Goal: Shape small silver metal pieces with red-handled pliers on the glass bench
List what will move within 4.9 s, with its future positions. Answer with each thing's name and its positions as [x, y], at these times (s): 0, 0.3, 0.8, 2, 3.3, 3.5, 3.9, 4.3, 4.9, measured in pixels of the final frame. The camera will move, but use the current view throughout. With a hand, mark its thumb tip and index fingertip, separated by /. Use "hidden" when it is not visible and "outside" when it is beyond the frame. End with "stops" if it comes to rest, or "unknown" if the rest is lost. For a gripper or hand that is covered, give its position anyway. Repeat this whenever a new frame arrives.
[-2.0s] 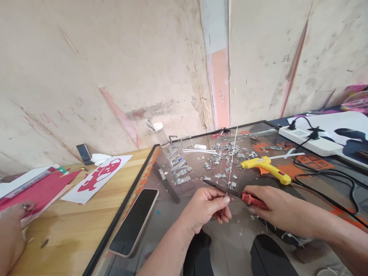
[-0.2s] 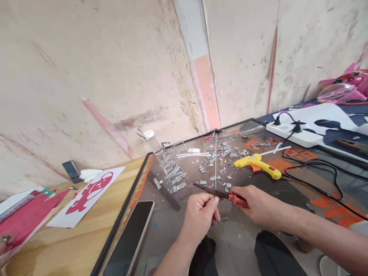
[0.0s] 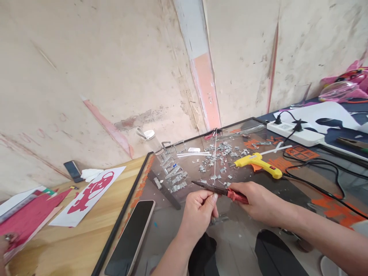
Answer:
red-handled pliers: [224, 192] [225, 193] [223, 192] [225, 192] [231, 190] [231, 203] [231, 214] [231, 215] [234, 181]
thin silver metal strip: [215, 163] [217, 163] [216, 163] [216, 163] [211, 171] [214, 177] [211, 187] [207, 185] [206, 185]
left hand: [217, 196]/[217, 214] [217, 197]/[217, 217] [216, 195]/[215, 215] [219, 194]/[221, 209] [214, 189]/[219, 194] [210, 188]/[215, 190] [211, 191]/[218, 192] [212, 194]/[215, 194] [213, 191]/[214, 191]
right hand: [236, 199]/[239, 204] [237, 201]/[240, 204] [237, 200]/[237, 203] [239, 205]/[239, 205] [237, 207]/[233, 205] [244, 220]/[241, 219] [251, 228]/[249, 227] [252, 230]/[249, 229] [234, 208]/[232, 201]

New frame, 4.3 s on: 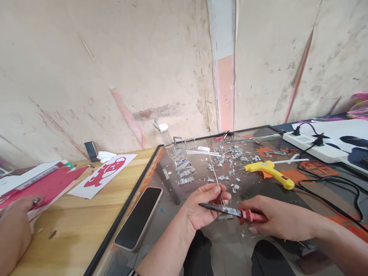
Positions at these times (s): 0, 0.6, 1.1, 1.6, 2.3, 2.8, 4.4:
red-handled pliers: [237, 213] [244, 182] [237, 192] [236, 191] [234, 190] hidden [242, 194]
thin silver metal strip: [217, 181] [216, 181] [220, 184] [220, 183] [221, 181] [213, 168] [237, 173]
left hand: [221, 189]/[224, 190] [222, 187]/[223, 188] [227, 190]/[228, 192] [229, 192]/[224, 193] [230, 192]/[230, 195] [218, 185]/[220, 186] [235, 196]/[236, 211]
right hand: [257, 230]/[254, 228] [241, 205]/[240, 200] [233, 214]/[233, 206] [232, 213]/[232, 201] [233, 208]/[236, 203] unknown

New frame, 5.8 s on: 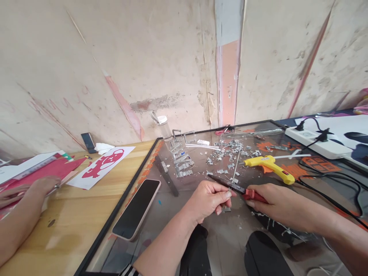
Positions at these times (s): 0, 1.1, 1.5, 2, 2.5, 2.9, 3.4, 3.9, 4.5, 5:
red-handled pliers: [241, 190] [237, 187] stops
thin silver metal strip: [235, 170] [232, 165] [230, 166] [233, 163] [231, 166] [230, 168] [231, 167] [230, 172] stops
left hand: [234, 194]/[233, 206] [229, 189]/[231, 198] [229, 187]/[232, 194] [232, 188]/[234, 195] [234, 189]/[234, 197] [233, 189]/[235, 195] [233, 188]/[236, 192] stops
right hand: [248, 200]/[258, 207] [240, 196]/[244, 200] [243, 190]/[247, 195] [243, 192]/[247, 198] [241, 196]/[247, 200] [240, 198]/[244, 201] [240, 199]/[242, 201] [241, 190]/[249, 195] stops

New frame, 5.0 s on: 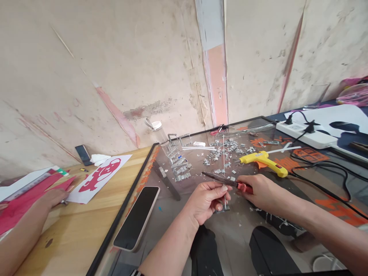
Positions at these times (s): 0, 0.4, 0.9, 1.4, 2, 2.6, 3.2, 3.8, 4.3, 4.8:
thin silver metal strip: [224, 172] [225, 171] [225, 170] [224, 168] [223, 165] [223, 162] [226, 164] stops
left hand: [229, 188]/[232, 190] [229, 189]/[231, 190] [227, 187]/[228, 188] [227, 185]/[225, 188] [223, 184]/[221, 185] [222, 183]/[222, 189] [220, 186]/[225, 191] [224, 186]/[224, 196] [218, 186]/[222, 197] [221, 186]/[225, 195]
right hand: [239, 189]/[247, 193] [238, 190]/[246, 194] [237, 190]/[244, 194] [236, 194]/[243, 194] [235, 194]/[240, 193] [234, 194]/[240, 194] [237, 196]/[243, 198] stops

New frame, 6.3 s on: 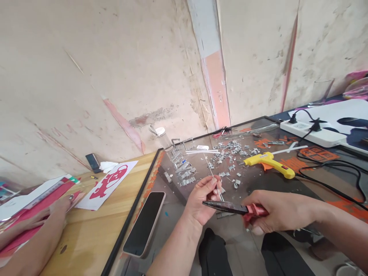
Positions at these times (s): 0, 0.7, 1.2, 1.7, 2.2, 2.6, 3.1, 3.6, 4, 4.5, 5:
red-handled pliers: [241, 210] [242, 183] [241, 184] [238, 184] [251, 176] [257, 181] [245, 188] [245, 189] [243, 189] [243, 189] [241, 187]
thin silver metal strip: [215, 180] [222, 183] [221, 182] [222, 182] [216, 172] [214, 170] [235, 178] [236, 177] [234, 177] [234, 177] [231, 176]
left hand: [217, 181]/[218, 179] [226, 184]/[224, 183] [229, 186]/[227, 186] [229, 187]/[230, 189] [221, 184]/[222, 186] [218, 181]/[220, 183] [236, 193]/[238, 196] [238, 192]/[240, 192] [237, 192]/[239, 195] [236, 192]/[239, 195] [234, 190]/[236, 191]
right hand: [258, 236]/[259, 231] [235, 205]/[236, 194] [237, 202]/[234, 193] [234, 205]/[236, 197] [255, 185]/[266, 191] [264, 188]/[275, 195] [255, 196]/[264, 203] [253, 198]/[263, 205] [253, 198]/[263, 204] [250, 196]/[263, 204] [247, 195]/[257, 198]

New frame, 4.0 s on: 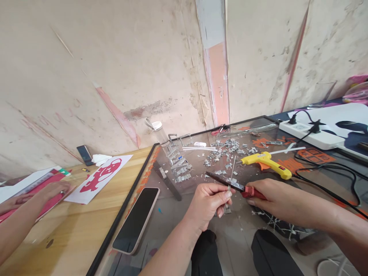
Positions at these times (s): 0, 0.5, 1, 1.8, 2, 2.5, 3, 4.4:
red-handled pliers: [240, 188] [240, 189] [238, 186] [236, 184] [235, 183] [232, 184] [233, 187] [235, 185]
thin silver metal strip: [232, 176] [231, 176] [228, 175] [227, 182] [226, 180] [225, 179] [226, 176] [227, 177]
left hand: [234, 192]/[236, 194] [233, 192]/[236, 194] [231, 190]/[233, 190] [231, 190]/[230, 194] [231, 191]/[230, 192] [228, 190]/[227, 194] [229, 192]/[227, 197] [231, 193]/[230, 200]
right hand: [249, 197]/[259, 204] [246, 196]/[259, 204] [244, 194]/[253, 198] [242, 190]/[249, 195] [242, 186]/[248, 192] [243, 188]/[243, 191] [241, 192]/[244, 197] [240, 194]/[245, 198]

